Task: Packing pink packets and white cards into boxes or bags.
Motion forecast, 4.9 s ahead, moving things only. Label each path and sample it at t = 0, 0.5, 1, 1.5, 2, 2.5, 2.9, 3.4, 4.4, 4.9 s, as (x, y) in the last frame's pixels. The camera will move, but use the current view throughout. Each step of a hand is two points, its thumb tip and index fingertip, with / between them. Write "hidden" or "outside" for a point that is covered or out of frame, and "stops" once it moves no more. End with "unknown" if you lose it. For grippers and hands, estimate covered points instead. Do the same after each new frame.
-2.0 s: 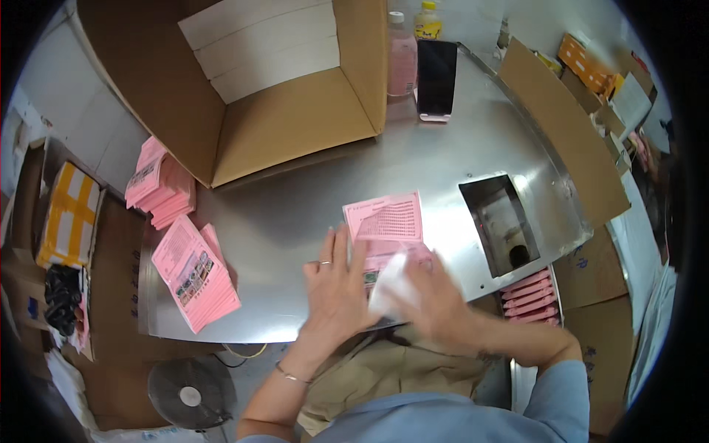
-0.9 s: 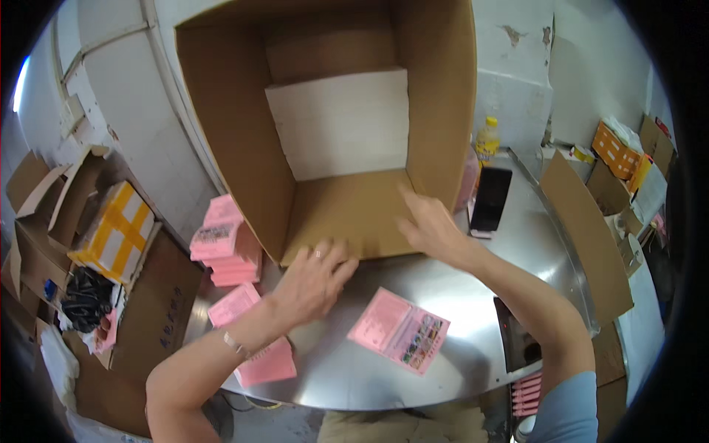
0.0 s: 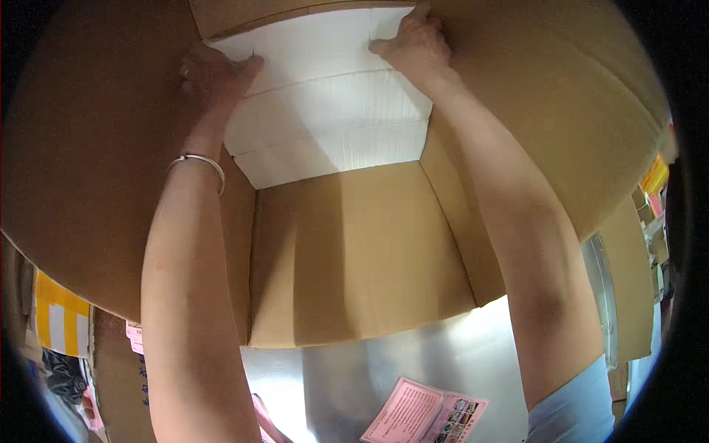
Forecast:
long stack of white tissues: (316, 50) (297, 48) hidden (564, 351) (571, 342) (546, 358) (533, 352) (516, 357) (573, 298) (600, 246)
short stack of white tissues: hidden hidden hidden hidden hidden (621, 302) (620, 307) (620, 307) (614, 306) (607, 340)
short stack of white tissues: hidden hidden hidden hidden hidden hidden hidden hidden (585, 290) (609, 280)
left hand: (253, 68)/(198, 53) (240, 87)/(176, 82) outside (484, 354)/(434, 314) (488, 350)/(438, 312) (465, 356)/(421, 318) (464, 352)/(429, 305) (463, 342)/(415, 309) (560, 275)/(543, 272) (592, 241)/(559, 215)
right hand: (373, 50)/(412, 7) (375, 55)/(414, 14) (487, 352)/(584, 277) (570, 312)/(583, 277) (555, 327)/(578, 300) (581, 323)/(593, 294) (523, 339)/(551, 314) (542, 340)/(555, 306) (624, 310)/(617, 299) (617, 363)/(605, 341)

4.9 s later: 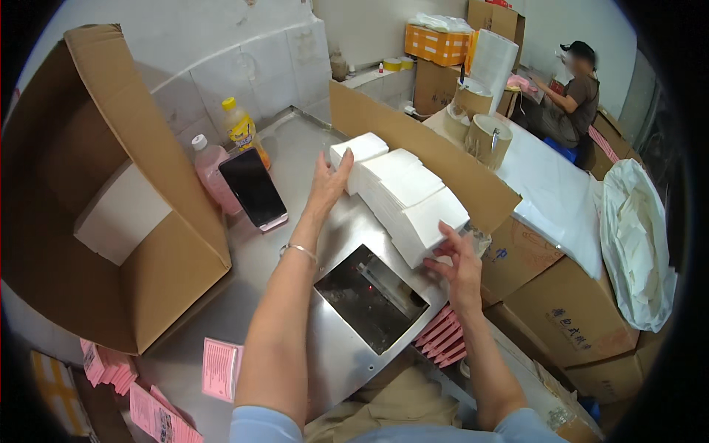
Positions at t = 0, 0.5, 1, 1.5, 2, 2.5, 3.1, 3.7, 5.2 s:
pink printed packet: (225, 371) (241, 375) (255, 365) (338, 365) (340, 314) (397, 295) hidden hidden hidden
folded white tissue: hidden (440, 203) (438, 204) (398, 236) hidden hidden hidden hidden hidden
pink printed packet: hidden hidden hidden hidden hidden (158, 407) (162, 394) (318, 337) hidden
left hand: (347, 157)/(321, 157) (262, 387)/(240, 364) (278, 382)/(243, 369) (327, 383)/(320, 360) (335, 384)/(320, 355) (165, 409)/(155, 411) (174, 403)/(169, 398) (347, 378)/(305, 343) (236, 409)/(219, 392)
right hand: (470, 238)/(443, 227) (425, 232)/(430, 221) (426, 225)/(430, 223) (406, 267)/(395, 245) (340, 311)/(335, 299) (428, 234)/(432, 219) (426, 226)/(427, 223) (330, 356)/(322, 342) (378, 297)/(387, 292)

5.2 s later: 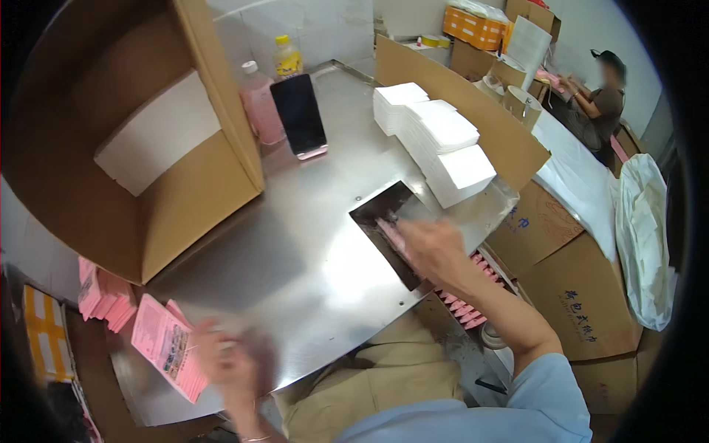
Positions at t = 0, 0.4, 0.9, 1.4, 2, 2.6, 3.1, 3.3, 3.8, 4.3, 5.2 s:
pink printed packet: (395, 238) (426, 236) hidden hidden hidden hidden hidden hidden hidden hidden hidden
pink printed packet: (163, 338) (208, 306) (357, 287) hidden hidden hidden hidden hidden hidden hidden hidden
folded white tissue: (466, 165) (465, 158) (356, 328) hidden hidden hidden hidden hidden hidden hidden hidden
pink printed packet: hidden hidden (160, 341) (342, 284) (363, 290) (376, 260) (406, 273) (406, 273) hidden hidden hidden
folded white tissue: hidden hidden (467, 168) (464, 160) (378, 281) hidden hidden hidden hidden hidden hidden
pink printed packet: hidden hidden hidden (160, 342) (160, 342) (160, 342) (160, 342) (160, 342) (181, 338) (346, 287) hidden
folded white tissue: hidden hidden hidden hidden (464, 170) (464, 170) (464, 168) (468, 166) (462, 168) (341, 236) hidden
pink printed packet: hidden hidden hidden hidden hidden hidden hidden hidden hidden (167, 346) (328, 279)
folded white tissue: hidden hidden hidden hidden hidden hidden hidden hidden hidden (466, 174) (330, 339)
left hand: (239, 353)/(223, 331) (225, 324)/(210, 306) (361, 333)/(346, 297) (361, 313)/(335, 283) (368, 322)/(346, 284) (363, 387)/(317, 340) (286, 400)/(232, 368) (233, 376)/(180, 340) (212, 336)/(199, 330) (373, 320)/(331, 263) (323, 322)/(305, 283)
right hand: (407, 238)/(416, 235) (453, 177)/(459, 179) (371, 345)/(353, 331) (440, 185)/(454, 173) (390, 297)/(376, 280) (400, 234)/(397, 230) (454, 184)/(458, 169) (461, 181)/(464, 169) (460, 184)/(459, 170) (343, 270)/(330, 245) (347, 334)/(330, 328)

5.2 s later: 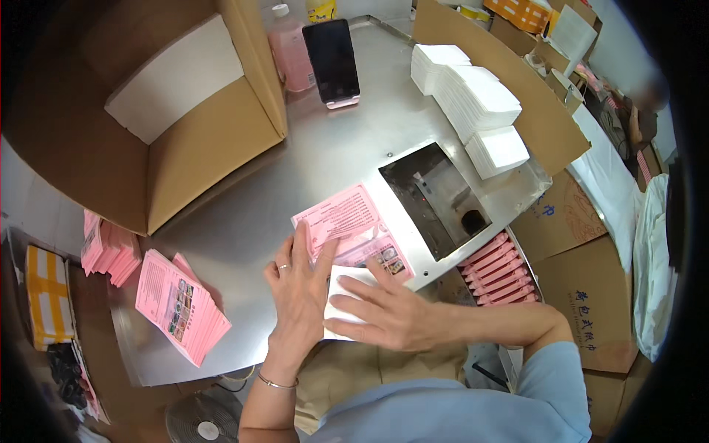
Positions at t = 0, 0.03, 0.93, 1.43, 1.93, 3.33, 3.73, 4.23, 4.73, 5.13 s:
pink printed packet: (168, 297) (168, 297) (370, 247) (385, 237) (447, 199) hidden hidden hidden hidden hidden
folded white tissue: (503, 146) (503, 146) (511, 140) (388, 284) hidden hidden hidden hidden hidden hidden
pink printed packet: hidden hidden hidden hidden hidden (381, 244) (386, 242) (387, 245) (375, 233) (397, 195)
left hand: (340, 283)/(327, 239) (344, 281)/(330, 235) (382, 273)/(355, 247) (368, 280)/(360, 230) (196, 311)/(185, 295) (380, 269)/(358, 238) (390, 273)/(369, 241) (393, 269)/(374, 245) (377, 287)/(378, 232) (289, 307)/(276, 285)
right hand: (366, 299)/(350, 290) (363, 286)/(350, 275) (493, 157)/(493, 159) (389, 304)/(376, 287) (454, 193)/(457, 187) (477, 167)/(486, 170) (479, 162)/(484, 169) (489, 166)/(490, 161) (380, 255)/(373, 236) (422, 207)/(428, 200)

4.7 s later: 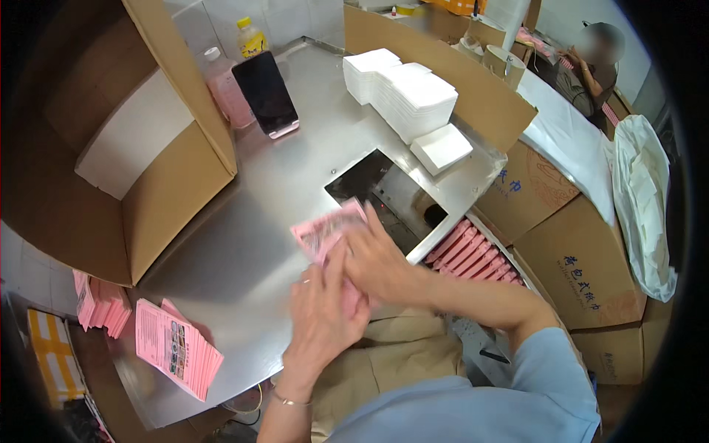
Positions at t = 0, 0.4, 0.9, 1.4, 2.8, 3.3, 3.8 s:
short stack of white tissues: (441, 150) (441, 150) (441, 150) (441, 150) (441, 150) (441, 150) (480, 117)
pink printed packet: (337, 249) (355, 209) (411, 206) hidden hidden hidden hidden
pink printed packet: (165, 341) (167, 338) (264, 302) (355, 261) hidden hidden hidden
folded white tissue: (444, 145) (444, 145) (454, 142) (362, 251) hidden hidden hidden
pink printed packet: hidden hidden hidden hidden (330, 240) (407, 205) (407, 205)
pink printed packet: hidden hidden hidden hidden (166, 338) (167, 335) (186, 299)
left hand: (349, 300)/(336, 248) (261, 330)/(245, 311) (255, 276)/(243, 253) (364, 299)/(347, 272) (353, 290)/(338, 239) (163, 344)/(149, 339) (195, 329)/(187, 311)
right hand: (346, 269)/(335, 253) (381, 215)/(386, 207) (424, 165)/(432, 168) (391, 266)/(372, 249) (350, 261)/(340, 243) (419, 185)/(424, 172) (480, 139)/(483, 145)

